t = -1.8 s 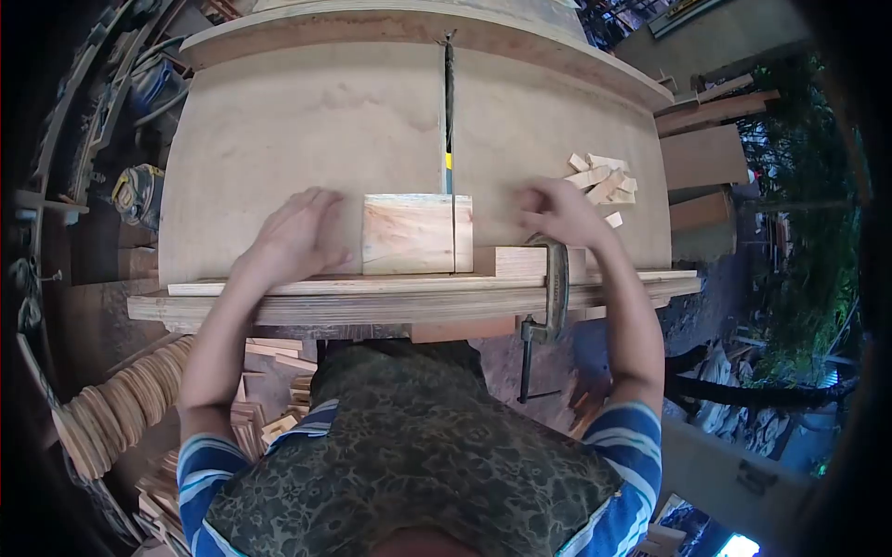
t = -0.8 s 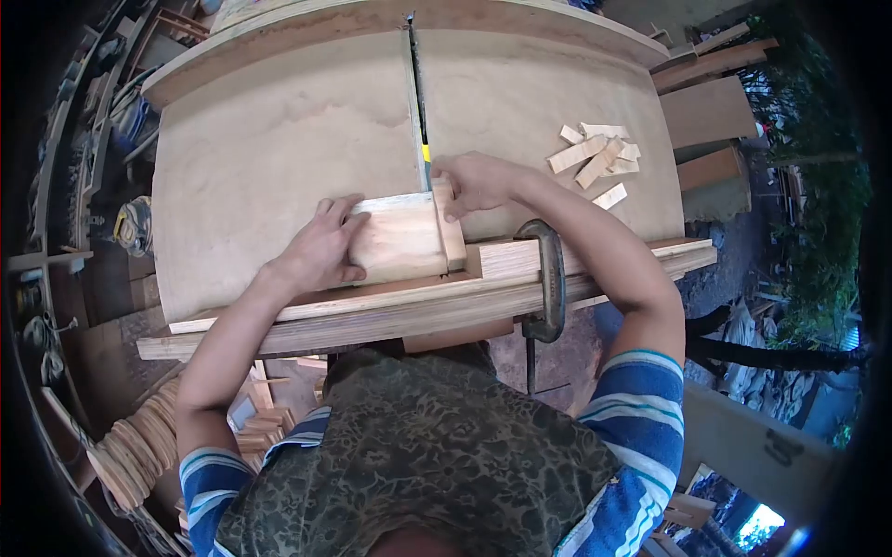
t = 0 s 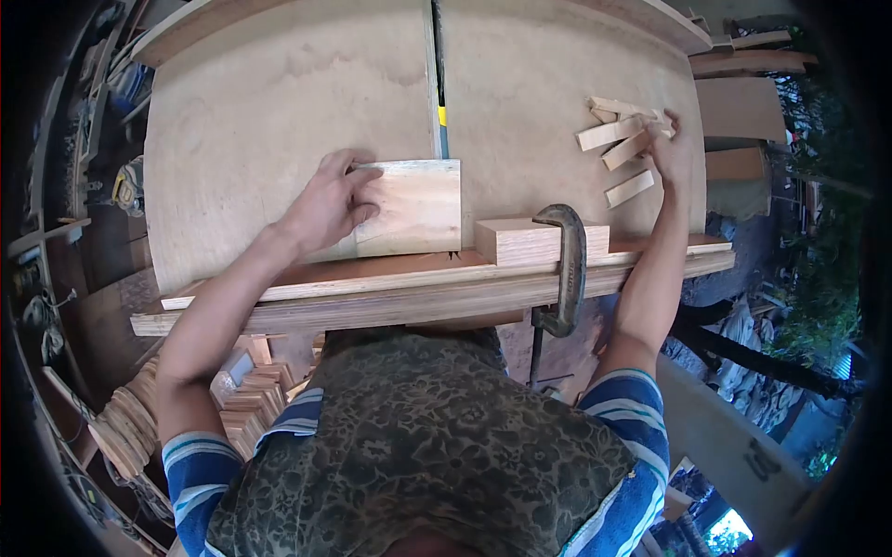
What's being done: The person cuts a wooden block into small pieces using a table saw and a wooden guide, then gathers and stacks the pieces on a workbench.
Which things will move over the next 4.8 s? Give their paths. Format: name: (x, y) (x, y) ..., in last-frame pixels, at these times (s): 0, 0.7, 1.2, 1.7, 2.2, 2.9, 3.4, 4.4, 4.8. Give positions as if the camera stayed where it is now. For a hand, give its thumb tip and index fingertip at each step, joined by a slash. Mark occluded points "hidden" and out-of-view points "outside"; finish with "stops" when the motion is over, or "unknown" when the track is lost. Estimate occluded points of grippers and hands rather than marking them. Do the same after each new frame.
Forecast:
wide pale wooden block: (407, 207) (410, 208) (424, 195) (441, 190) (418, 212) (408, 213) (366, 268) (380, 344) (385, 337)
small wooden strip: (624, 110) (617, 110) (612, 107) (605, 102) (621, 111) stops
left hand: (369, 212)/(377, 172) (365, 170)/(363, 162) (369, 166)/(366, 163) (385, 176)/(381, 166) (387, 201)/(381, 166) (362, 325)/(382, 250) (356, 325)/(373, 256) (361, 321)/(383, 261) (357, 318)/(380, 256)
right hand: (647, 120)/(666, 111) (614, 111)/(624, 93) (601, 115)/(606, 97) (595, 112)/(597, 91) (481, 187)/(462, 163) (491, 187)/(469, 186) (500, 322)/(470, 295) (373, 235)/(368, 222) (368, 233)/(363, 222)

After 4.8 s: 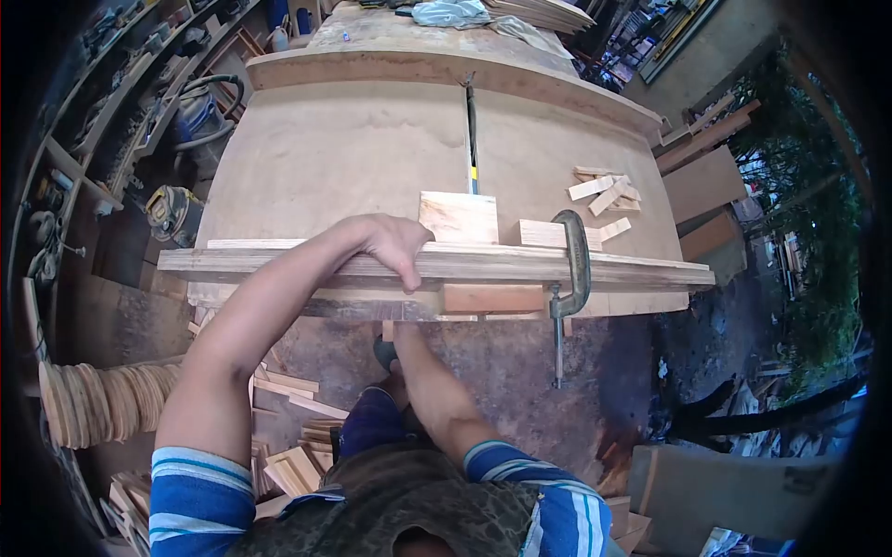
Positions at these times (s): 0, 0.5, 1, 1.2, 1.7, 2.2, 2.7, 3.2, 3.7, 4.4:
plywood crosscut sled with clamped stop: (446, 170) (446, 170) (446, 173) (442, 168) (433, 170) (424, 166) (417, 160) (418, 169) (421, 162) (421, 162)
wide pale wooden block: (459, 219) (463, 218) (460, 214) (455, 210) (455, 218) (450, 218) (452, 210) (456, 206) (446, 205) (447, 204)
left hand: (403, 289)/(425, 254) (402, 281)/(426, 256) (409, 277)/(430, 245) (403, 273)/(425, 240) (407, 284)/(430, 248) (408, 286)/(427, 255) (416, 275)/(426, 247) (420, 267)/(427, 242) (418, 276)/(424, 242) (420, 277)/(422, 244)
right hand: (397, 279)/(392, 272) (613, 310)/(620, 286) (595, 279)/(609, 245) (591, 277)/(605, 247) (591, 280)/(604, 251) (593, 279)/(606, 251) (593, 275)/(607, 247) (487, 431)/(484, 425) (420, 430)/(425, 420) (652, 448)/(661, 441)

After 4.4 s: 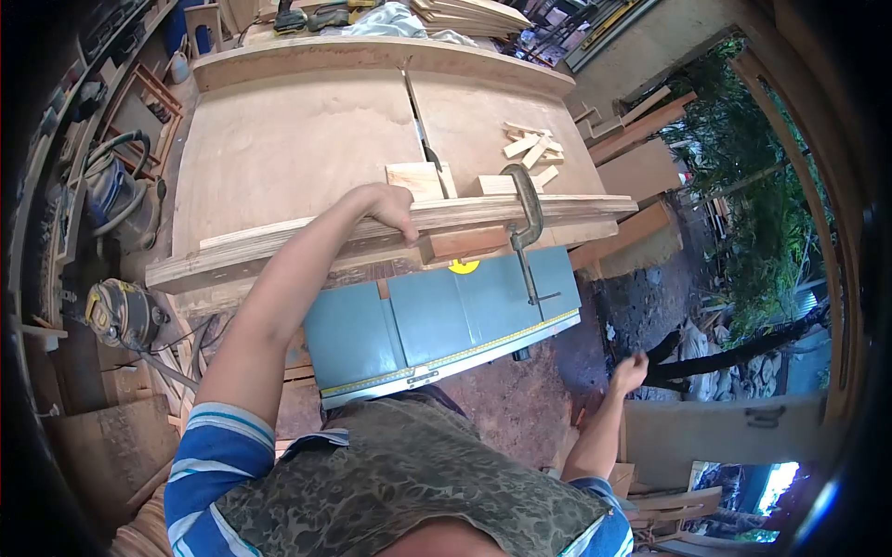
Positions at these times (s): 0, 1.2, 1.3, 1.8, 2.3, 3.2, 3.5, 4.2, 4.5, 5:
plywood crosscut sled with clamped stop: (393, 148) (421, 146) (423, 145) (422, 141) (416, 134) (412, 212) (413, 178) stops
wide pale wooden block: (414, 181) (424, 183) (424, 183) (424, 183) (424, 183) (424, 183) (424, 183) (427, 199) stops
small wooden strip: (447, 181) (447, 181) (447, 181) (447, 181) (447, 181) (447, 181) (447, 181) (480, 173) (548, 174) (534, 150)
left hand: (405, 243)/(396, 220) (400, 248)/(396, 206) (378, 248)/(369, 207) (361, 251)/(341, 211) (365, 252)/(343, 212) (380, 332)/(353, 295) (404, 231)/(377, 203) (401, 214)/(395, 187) (411, 192)/(404, 182) (397, 193)/(396, 189)
right hand: (634, 360)/(640, 352) (552, 213)/(546, 198) (554, 215)/(546, 198) (552, 217)/(546, 198) (547, 212)/(542, 195) (569, 273)/(563, 245) (521, 188)/(514, 173) (494, 155)/(493, 149) (564, 173)/(573, 170) (526, 154)/(526, 147)

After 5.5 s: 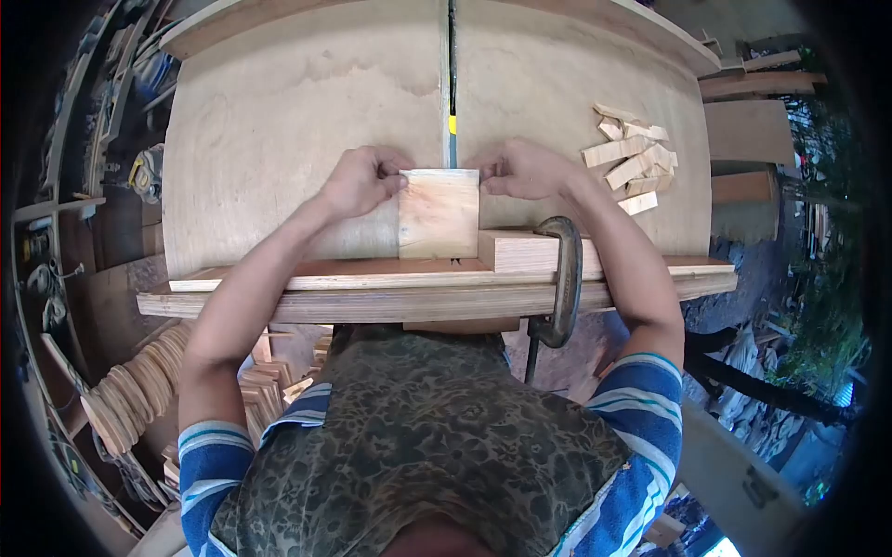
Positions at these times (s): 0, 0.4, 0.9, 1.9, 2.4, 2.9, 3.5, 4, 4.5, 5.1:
wide pale wooden block: (439, 213) (440, 205) (436, 215) (409, 240) (407, 235) (409, 290) (406, 316) (388, 311) (389, 281) (395, 266)
left hand: (402, 182)/(405, 173) (401, 215)/(398, 181) (379, 328)/(405, 246) (375, 326)/(408, 257) (359, 330)/(397, 252) (361, 325)/(402, 254) (361, 323)/(395, 262) (365, 320)/(396, 263) (363, 316)/(398, 254) (363, 317)/(398, 249)
right hand: (492, 187)/(464, 171) (499, 191)/(506, 188) (503, 186)/(465, 163) (444, 314)/(440, 245) (453, 324)/(452, 278) (435, 317)/(442, 267) (438, 312)/(440, 263) (384, 297)/(379, 288) (384, 233)/(382, 222) (378, 230)/(378, 219)

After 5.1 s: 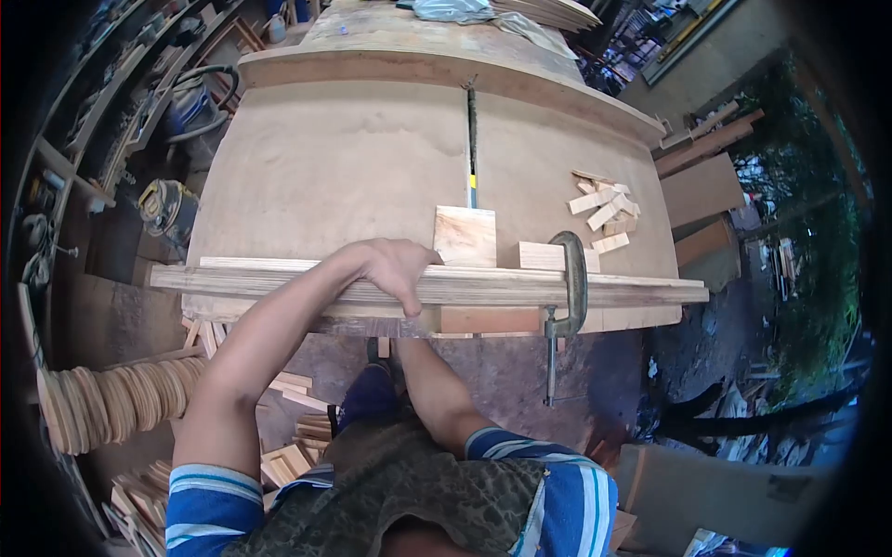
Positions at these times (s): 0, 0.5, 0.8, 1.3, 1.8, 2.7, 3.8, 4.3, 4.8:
plywood crosscut sled with clamped stop: (443, 184) (443, 184) (443, 184) (438, 183) (430, 183) (425, 164) (428, 145) (444, 155) (444, 155)
wide pale wooden block: (464, 237) (465, 236) (469, 243) (464, 240) (462, 244) (449, 248) (447, 239) stops
left hand: (408, 315)/(436, 269) (408, 319)/(435, 271) (405, 310)/(434, 270) (406, 311)/(436, 272) (410, 311)/(433, 274) (410, 312)/(432, 274) (419, 302)/(425, 269) (418, 312)/(426, 262) (423, 303)/(429, 254)
right hand: (391, 289)/(391, 280) (397, 326)/(396, 315) (543, 410)/(531, 396) (593, 306)/(609, 273) (595, 304)/(608, 273) (594, 304)/(608, 272) (401, 396)/(399, 386) (526, 483)/(526, 475) (634, 443)/(650, 431)

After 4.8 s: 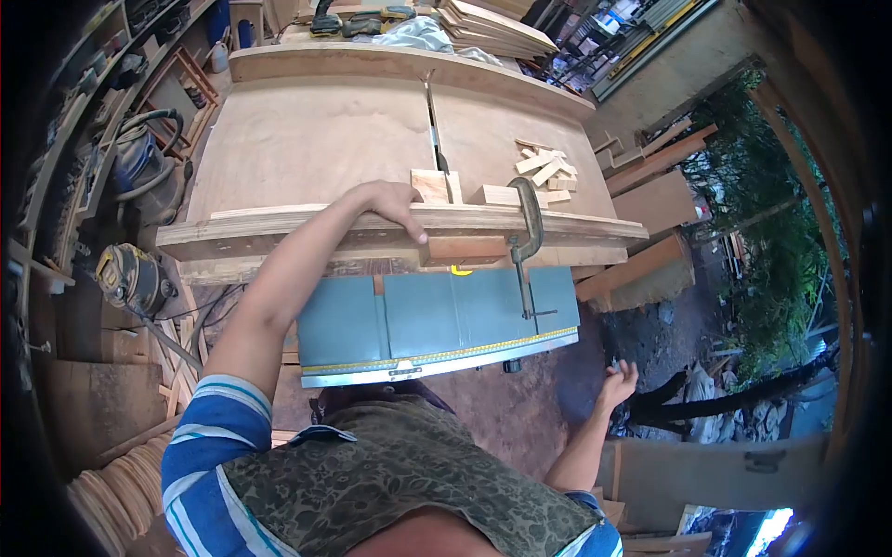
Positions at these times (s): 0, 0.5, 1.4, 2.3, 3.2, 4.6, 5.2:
plywood crosscut sled with clamped stop: (404, 153) (404, 153) (404, 153) (395, 157) (415, 250) (510, 251) (510, 251)
wide pale wooden block: (429, 187) (431, 188) (391, 178) hidden hidden hidden hidden
small wooden strip: (454, 188) (454, 188) (454, 188) (454, 188) (454, 188) (555, 258) (563, 275)
small wooden strip: (557, 196) (557, 196) (557, 196) hidden (582, 282) (572, 273) (580, 287)
small wooden strip: (535, 163) (535, 163) (535, 163) (535, 163) (535, 163) (535, 163) (541, 227)
left hand: (411, 236)/(409, 207) (420, 199)/(388, 183) (364, 164)/(353, 167) (282, 212)/(275, 215) (278, 349)/(270, 353) (531, 375)/(521, 358) (581, 259)/(559, 239)
right hand: (620, 375)/(632, 362) (623, 319)/(630, 302) (632, 255)/(633, 240) (566, 207)/(565, 202) (587, 283)/(585, 283) (592, 268)/(591, 257) (595, 295)/(591, 276)

